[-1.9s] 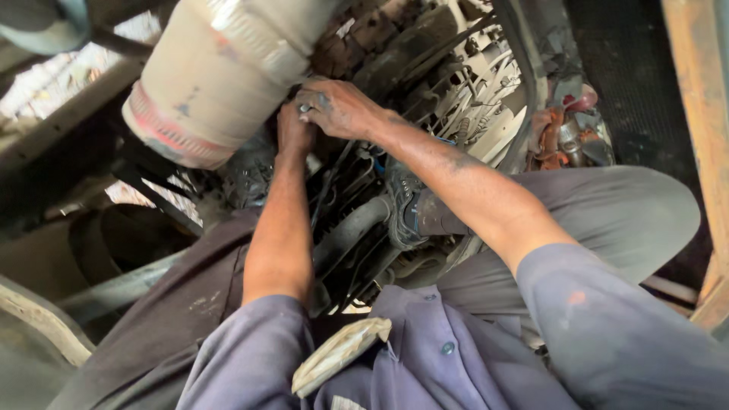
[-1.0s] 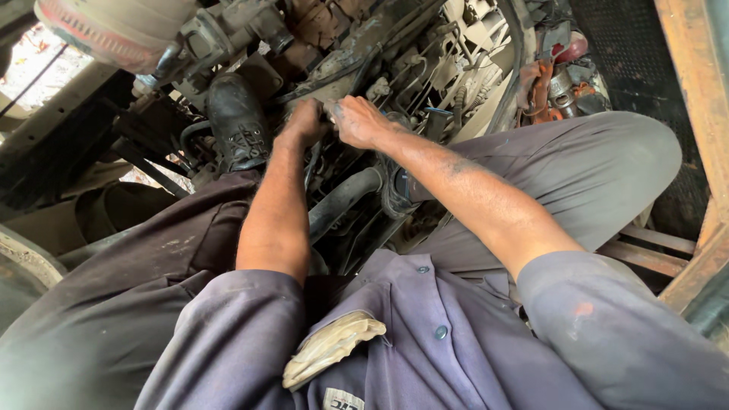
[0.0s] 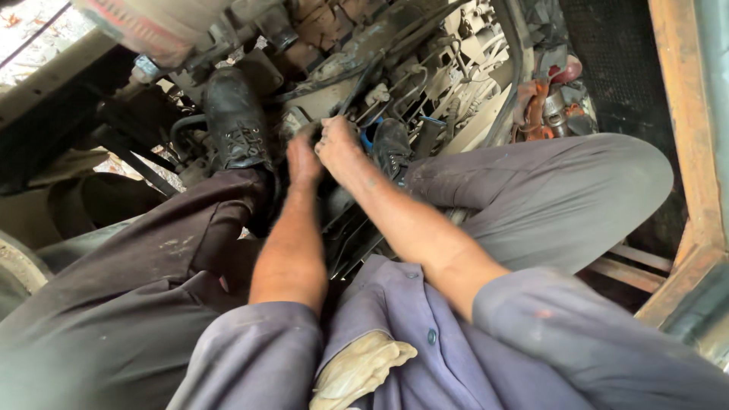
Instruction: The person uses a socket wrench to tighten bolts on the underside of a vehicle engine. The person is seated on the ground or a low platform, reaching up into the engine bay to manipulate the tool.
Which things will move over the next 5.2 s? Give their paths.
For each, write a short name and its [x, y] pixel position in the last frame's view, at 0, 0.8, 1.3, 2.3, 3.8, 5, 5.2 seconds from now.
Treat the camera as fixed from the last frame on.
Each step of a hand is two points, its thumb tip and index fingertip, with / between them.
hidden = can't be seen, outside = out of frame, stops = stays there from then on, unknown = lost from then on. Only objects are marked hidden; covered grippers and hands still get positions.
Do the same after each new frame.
short steel socket wrench handle: [320, 134] [318, 143] [310, 139] [294, 129] [95, 171] [353, 54] [356, 47]
long steel socket extension bar: hidden hidden hidden hidden hidden [484, 53] [466, 9]
left hand: [321, 136]/[318, 120] [325, 142]/[318, 123] [315, 129]/[306, 114] [319, 137]/[310, 127] [110, 155]/[104, 165] [370, 61]/[351, 65] [372, 57]/[355, 60]
right hand: [320, 124]/[324, 129] [319, 145]/[318, 137] [313, 142]/[283, 122] [312, 142]/[312, 136] [515, 72]/[510, 47] [502, 58]/[492, 38] [501, 28]/[490, 7]

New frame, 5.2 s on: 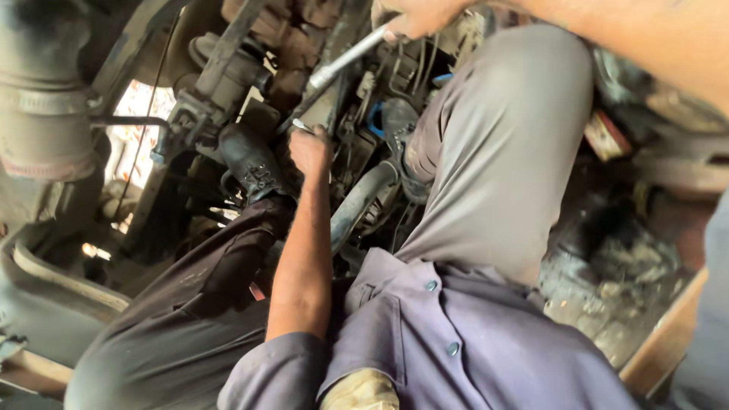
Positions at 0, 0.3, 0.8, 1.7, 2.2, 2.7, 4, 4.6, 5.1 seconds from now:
short steel socket wrench handle: [303, 126] [300, 111] [312, 108] [318, 111] [315, 115] [313, 113] [314, 119] [312, 100] [293, 97]
long steel socket extension bar: [355, 51] [329, 33] [305, 42] hidden hidden [322, 19] [301, 38] [346, 30] [329, 53]
left hand: [319, 126]/[310, 135] [314, 110]/[307, 119] [322, 103]/[319, 116] [329, 107]/[329, 119] [328, 118]/[323, 124] [327, 113]/[322, 123] [321, 105]/[324, 122] [323, 88]/[320, 104] [308, 85]/[311, 107]
right hand: [394, 45]/[375, 36] [345, 28]/[331, 17] [316, 30]/[303, 23] unknown

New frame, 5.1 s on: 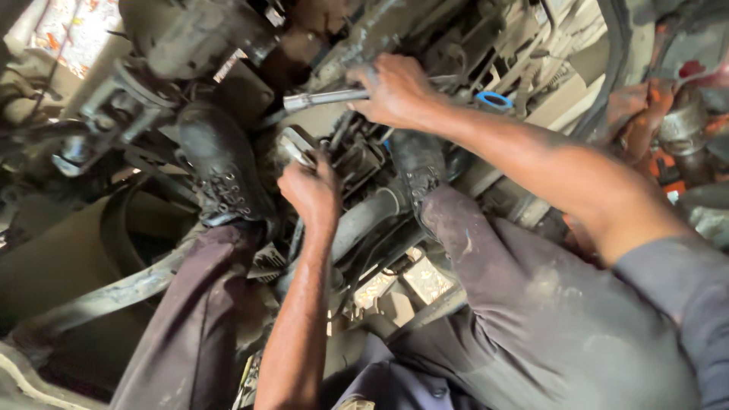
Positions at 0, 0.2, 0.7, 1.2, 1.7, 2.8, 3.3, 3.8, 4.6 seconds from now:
short steel socket wrench handle: [300, 155] [297, 153] [294, 154] [302, 150] [314, 150] [315, 146] [302, 137] [317, 143] [321, 145]
long steel socket extension bar: [355, 95] [353, 113] [363, 114] [365, 116] [364, 119] [364, 116] [364, 114] [357, 93] [348, 91]
left hand: [321, 147]/[319, 168] [316, 145]/[311, 168] [312, 147]/[312, 172] [307, 156]/[302, 157] [305, 163]/[299, 164] [308, 154]/[306, 157] [308, 148]/[306, 149] [315, 149]/[312, 146] [317, 151]/[312, 147]
right hand: [353, 108]/[355, 82] [353, 121]/[352, 106] [363, 124]/[366, 117] [364, 125]/[364, 116] [363, 127]/[365, 118] [360, 125]/[358, 115] [361, 123]/[358, 114] [365, 99]/[361, 78] [357, 83]/[349, 82]

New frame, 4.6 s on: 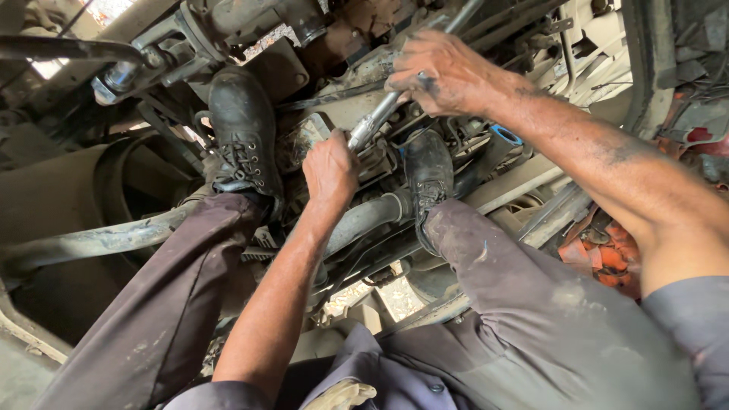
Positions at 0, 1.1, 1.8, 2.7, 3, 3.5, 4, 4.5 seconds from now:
short steel socket wrench handle: [352, 146] [357, 149] [357, 157] [358, 165] [339, 141] [292, 83] [295, 73] [306, 88]
long steel socket extension bar: [394, 98] [404, 98] [432, 138] [429, 185] [434, 142] [389, 76] [347, 19] [385, 91]
left hand: [347, 151]/[342, 146] [339, 129]/[358, 145] [318, 125]/[351, 133] [342, 122]/[353, 150] [315, 103]/[336, 131] [262, 40]/[286, 67] [266, 41]/[288, 71] [263, 35]/[293, 69]
right hand: [405, 93]/[397, 90] [421, 103]/[437, 70] [455, 146]/[472, 126] [446, 196]/[452, 192] [466, 156]/[479, 150] [408, 90]/[434, 70] [400, 33]/[410, 18] [409, 101]/[428, 94]

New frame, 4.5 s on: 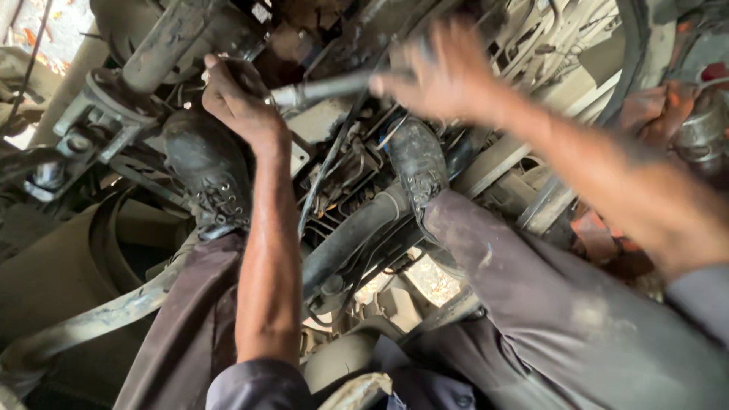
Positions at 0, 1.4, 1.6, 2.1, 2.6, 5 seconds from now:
short steel socket wrench handle: [267, 101] [257, 96] [273, 105] [279, 121] [283, 120] outside
long steel socket extension bar: [351, 83] [344, 62] [364, 89] [360, 152] [346, 173] [345, 74]
left hand: [205, 59]/[248, 85] [222, 57]/[249, 94] [241, 60]/[266, 95] [245, 59]/[265, 100] [263, 57]/[275, 94] outside
right hand: [377, 89]/[399, 74] [381, 68]/[386, 37] [388, 103]/[398, 89] [374, 179]/[379, 180] [352, 211]/[364, 211] [330, 87]/[319, 89]

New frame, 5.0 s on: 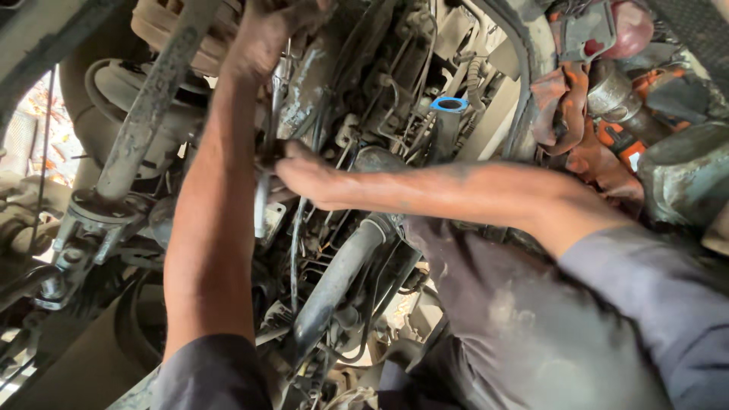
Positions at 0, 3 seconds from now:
long steel socket extension bar: [270, 142] [322, 119]
left hand: [299, 1]/[300, 3] [291, 3]/[279, 4]
right hand: [260, 159]/[252, 163] [314, 151]/[327, 159]

